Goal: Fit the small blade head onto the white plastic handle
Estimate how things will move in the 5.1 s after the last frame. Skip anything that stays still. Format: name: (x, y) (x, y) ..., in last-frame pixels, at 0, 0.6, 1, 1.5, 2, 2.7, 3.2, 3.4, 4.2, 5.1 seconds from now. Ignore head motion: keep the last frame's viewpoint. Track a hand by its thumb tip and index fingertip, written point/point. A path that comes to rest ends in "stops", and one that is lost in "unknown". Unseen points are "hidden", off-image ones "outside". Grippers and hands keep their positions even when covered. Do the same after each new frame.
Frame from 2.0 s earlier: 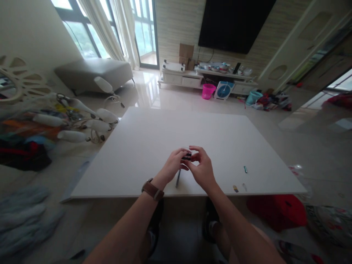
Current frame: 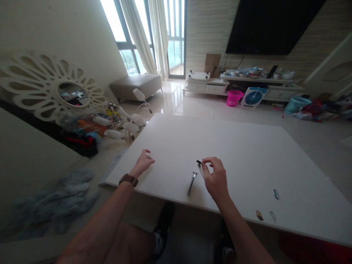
metal razor handle with dark grip: (192, 183) (192, 183) (192, 183) (192, 183) (192, 183) (192, 183) (192, 183) (192, 183) (198, 168) (211, 173)
small black and green razor blade head: (199, 163) (216, 161) (216, 163) (208, 169) (208, 158) (214, 168) (210, 160) (210, 161) (221, 164) (225, 168)
black razor cartridge with clear cover: (149, 156) (145, 161) (143, 164) (140, 167) stops
left hand: (155, 161)/(152, 154) (148, 164)/(141, 160) (160, 155)/(153, 152) (210, 165)/(208, 168) (207, 158)/(203, 156) (215, 169)/(211, 168) (212, 162)/(207, 162) (212, 165)/(208, 164) (198, 173)/(197, 174) (215, 170)/(211, 173)
right hand: (204, 162)/(202, 164) (220, 161)/(219, 163) (221, 164)/(219, 166) (211, 172)/(208, 173) (211, 172)/(209, 166) (216, 170)/(214, 166) (210, 162)/(209, 158) (211, 161)/(210, 159) (224, 162)/(225, 159) (225, 166)/(227, 164)

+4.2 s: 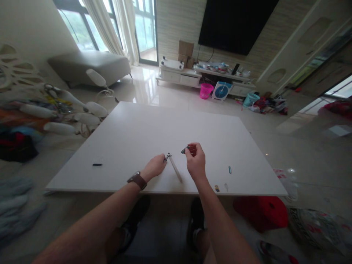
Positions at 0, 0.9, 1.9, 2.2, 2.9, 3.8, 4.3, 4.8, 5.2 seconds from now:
metal razor handle with dark grip: (166, 158) (172, 159) (165, 151) (167, 149) (162, 156) (161, 150) (166, 146) (170, 150) (163, 147)
small black and green razor blade head: (184, 150) (187, 154) (183, 148) (185, 145) (176, 148) (176, 149) (182, 145) stops
left hand: (167, 162)/(166, 163) (178, 156)/(175, 160) (170, 150)/(171, 159) (171, 149)/(172, 158) (175, 149)/(175, 149) (174, 149)/(174, 149) (169, 146)/(174, 151) (174, 150)/(174, 159) (167, 148)/(165, 157)
right hand: (187, 148)/(188, 146) (186, 151)/(190, 150) (182, 150)/(187, 143) (184, 147)/(188, 143) (176, 151)/(179, 150) (175, 151)/(174, 148) (181, 147)/(180, 144) (184, 151)/(180, 144) (182, 148)/(188, 140)

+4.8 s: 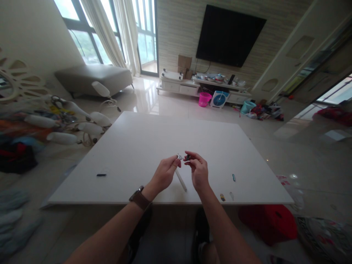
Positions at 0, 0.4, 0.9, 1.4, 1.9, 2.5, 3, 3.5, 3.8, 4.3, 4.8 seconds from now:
metal razor handle with dark grip: (178, 159) (171, 157) (175, 163) (173, 161) (176, 162) stops
small black and green razor blade head: (188, 157) (188, 155) (181, 160) (182, 158) (185, 159) (179, 160) stops
left hand: (180, 158)/(180, 168) (174, 157)/(171, 166) (179, 163)/(177, 170) (177, 162)/(172, 171) (178, 158)/(176, 170) (178, 161)/(174, 172) (179, 163)/(175, 173) (179, 165)/(176, 171) stops
right hand: (190, 160)/(186, 152) (188, 157)/(193, 148) (182, 160)/(181, 159) (182, 160)/(182, 158) (187, 157)/(186, 157) (181, 160)/(182, 158) (182, 160)/(182, 160) (183, 160)/(183, 160) (182, 161)/(182, 162) stops

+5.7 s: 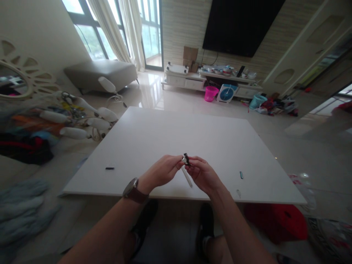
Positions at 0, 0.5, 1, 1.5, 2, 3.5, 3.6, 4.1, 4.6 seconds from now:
metal razor handle with dark grip: (182, 161) (182, 160) (183, 162) (183, 165) (182, 163) (164, 163) (168, 155) (171, 155) (178, 157)
small black and green razor blade head: (186, 158) (186, 159) (187, 159) (187, 161) (185, 160) (162, 149) (170, 150) (174, 150) (183, 155)
left hand: (184, 162)/(182, 168) (182, 164)/(181, 169) (185, 166)/(183, 169) (186, 167)/(184, 172) (186, 165)/(184, 169) (161, 141)/(157, 161) (170, 144)/(161, 163) (176, 154)/(177, 160) (182, 158)/(181, 162)
right hand: (189, 160)/(189, 158) (188, 162)/(188, 159) (190, 163)/(191, 161) (189, 165)/(191, 165) (186, 164)/(188, 164) (172, 172)/(171, 172) (169, 172)/(167, 171) (181, 148)/(177, 150) (187, 158)/(187, 160)

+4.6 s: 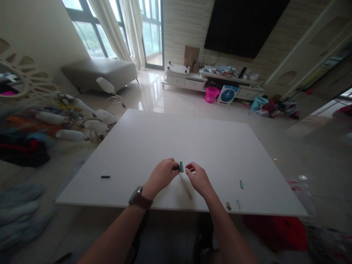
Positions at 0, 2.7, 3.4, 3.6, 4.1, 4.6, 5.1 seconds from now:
metal razor handle with dark grip: (176, 169) (183, 181) (177, 166) (177, 167) (181, 165) (182, 157) (190, 172)
small black and green razor blade head: (181, 166) (193, 168) (185, 157) (184, 158) (183, 158) (184, 149) (194, 165)
left hand: (181, 170)/(180, 174) (177, 174)/(176, 168) (184, 167)/(181, 171) (182, 167)/(180, 173) (183, 163)/(183, 175) (185, 155)/(186, 165) (192, 169)/(192, 181)
right hand: (186, 169)/(185, 171) (190, 168)/(191, 169) (186, 164)/(189, 156) (189, 163)/(188, 160) (185, 167)/(186, 164) (197, 155)/(190, 153) (217, 159)/(206, 149)

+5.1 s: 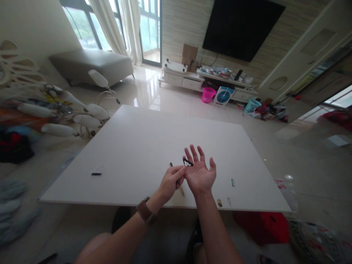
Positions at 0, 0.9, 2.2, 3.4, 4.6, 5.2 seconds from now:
metal razor handle with dark grip: (184, 169) (178, 170) (175, 159) (185, 158) (128, 168) (115, 176)
small black and green razor blade head: (188, 162) (185, 156) (194, 159) (237, 182) (193, 174) (173, 172)
left hand: (186, 166)/(186, 178) (183, 160)/(183, 173) (176, 162)/(176, 166) (184, 164)/(184, 166) (125, 172)/(126, 170) (171, 168)/(173, 169)
right hand: (210, 157)/(200, 147) (190, 157)/(186, 156) (193, 161)/(197, 157) (237, 184)/(238, 183) (196, 175)/(192, 175) (173, 172)/(175, 172)

